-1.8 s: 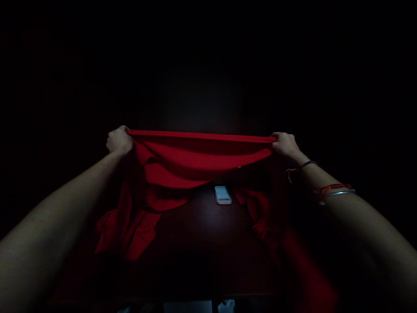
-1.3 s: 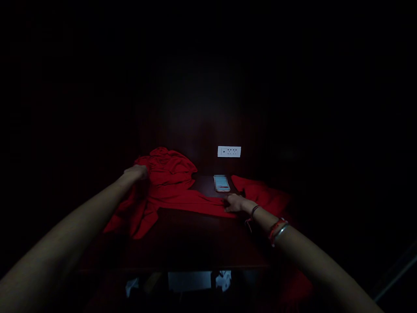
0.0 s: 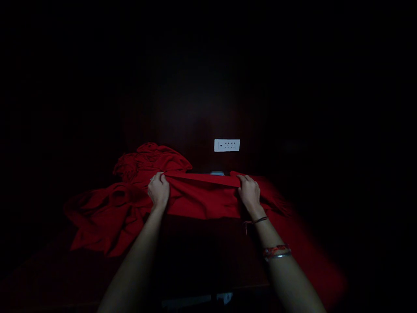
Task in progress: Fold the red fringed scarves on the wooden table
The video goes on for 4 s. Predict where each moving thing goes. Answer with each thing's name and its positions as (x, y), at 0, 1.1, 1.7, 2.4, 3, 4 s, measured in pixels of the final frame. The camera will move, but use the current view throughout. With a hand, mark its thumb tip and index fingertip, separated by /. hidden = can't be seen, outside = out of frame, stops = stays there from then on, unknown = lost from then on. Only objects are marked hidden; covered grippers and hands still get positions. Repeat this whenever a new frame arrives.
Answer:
red fringed scarf: (189, 196) (182, 213) (187, 205) (195, 204) (167, 198) (206, 199)
left hand: (162, 177)/(163, 174) (187, 180)/(188, 183) (179, 183)/(180, 182) (194, 190)/(195, 189) (201, 194)/(202, 194) (201, 193)/(200, 194)
right hand: (242, 187)/(237, 177) (214, 197)/(215, 184) (237, 184)/(235, 179) (241, 178)/(238, 178) (223, 192)/(218, 189) (247, 181)/(245, 179)

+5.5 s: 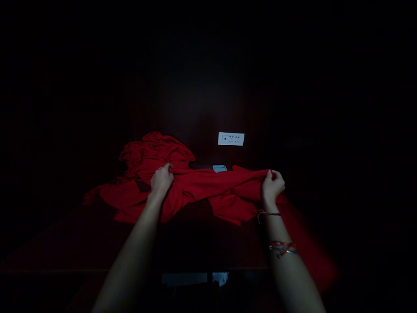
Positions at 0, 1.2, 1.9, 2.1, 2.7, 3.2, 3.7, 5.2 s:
red fringed scarf: (192, 185) (193, 179) (181, 189) (182, 190) (182, 193) (179, 194) (211, 186) (204, 177)
left hand: (173, 175)/(174, 167) (178, 178)/(176, 165) (212, 188)/(213, 178) (215, 189)/(213, 181) (213, 191)/(215, 186) (212, 180)/(214, 180) (204, 183)/(207, 177) (167, 147)/(160, 138)
right hand: (269, 171)/(267, 170) (258, 174)/(257, 176) (254, 166)/(252, 165) (262, 165)/(261, 164) (264, 169)/(264, 168) (217, 186)/(215, 180) (258, 172)/(254, 172) (265, 167)/(261, 169)

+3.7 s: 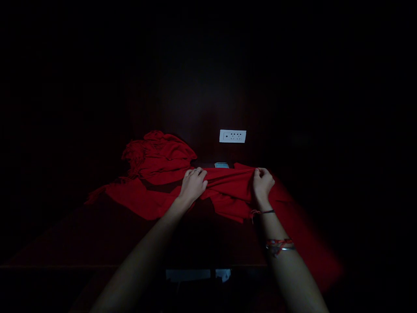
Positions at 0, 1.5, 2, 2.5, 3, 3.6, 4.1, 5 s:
red fringed scarf: (212, 184) (205, 175) (198, 182) (208, 183) (210, 188) (206, 183) (204, 183) (225, 196)
left hand: (205, 180)/(208, 175) (168, 145)/(161, 136) (236, 173)/(236, 166) (191, 176)/(198, 169) (208, 181)/(209, 181) (191, 192)/(197, 181) (169, 193)/(174, 186) (232, 182)/(231, 165)
right hand: (259, 170)/(256, 169) (267, 164)/(263, 167) (251, 166)/(248, 167) (264, 168)/(264, 166) (216, 183)/(213, 181) (249, 169)/(245, 164) (247, 176)/(244, 176) (247, 170)/(246, 170)

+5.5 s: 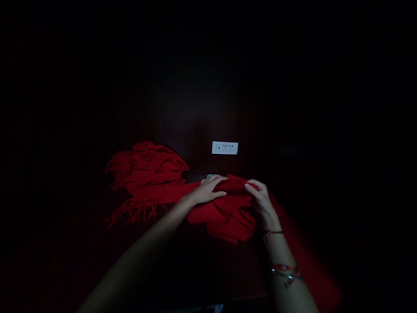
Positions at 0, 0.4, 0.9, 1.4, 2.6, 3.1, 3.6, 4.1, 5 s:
red fringed scarf: (218, 207) (217, 200) (204, 208) (208, 210) (218, 206) (215, 211) (213, 203) (208, 215) (217, 213)
left hand: (225, 191)/(229, 181) (208, 180)/(211, 182) (197, 192)/(202, 188) (199, 195)/(201, 192) (149, 181)/(149, 168) (206, 196)/(208, 194) (184, 184)/(188, 179) (201, 192)/(204, 191) (209, 199)/(211, 187)
right hand: (244, 185)/(245, 187) (247, 180)/(246, 180) (215, 198)/(215, 185) (224, 188)/(221, 188) (255, 186)/(251, 182) (225, 200)/(225, 197) (241, 181)/(240, 181) (208, 203)/(207, 189) (223, 189)/(221, 189)

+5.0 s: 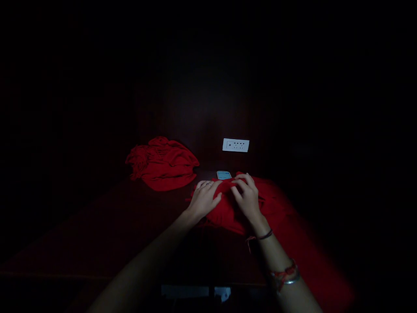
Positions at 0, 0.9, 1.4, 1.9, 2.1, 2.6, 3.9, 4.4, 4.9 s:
red fringed scarf: (227, 207) (222, 203) (183, 167) (185, 201) (205, 193) (163, 176) (216, 190) (182, 162) (185, 159)
left hand: (219, 193)/(221, 181) (213, 199)/(217, 185) (110, 86)/(115, 91) (187, 199)/(189, 174) (208, 177)/(209, 174) (148, 106)/(151, 115) (203, 184)/(205, 170) (143, 99)/(144, 108) (121, 102)/(122, 108)
right hand: (233, 184)/(231, 184) (236, 192)/(232, 189) (236, 178)/(239, 179) (226, 180)/(228, 182) (224, 167)/(225, 170) (217, 212)/(218, 191) (254, 115)/(255, 118) (244, 169)/(236, 168) (262, 147)/(260, 151)

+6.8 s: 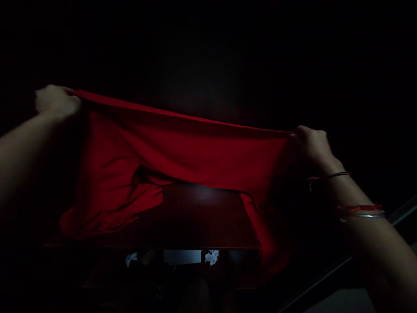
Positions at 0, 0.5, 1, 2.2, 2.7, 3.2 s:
red fringed scarf: (186, 152) (184, 165) (189, 178) (177, 195) (200, 201) (206, 193)
right hand: (291, 135)/(294, 136) (281, 135)/(285, 138) (260, 157)/(263, 157) (256, 206)/(251, 205) (251, 194)/(249, 187) (262, 178)/(259, 179)

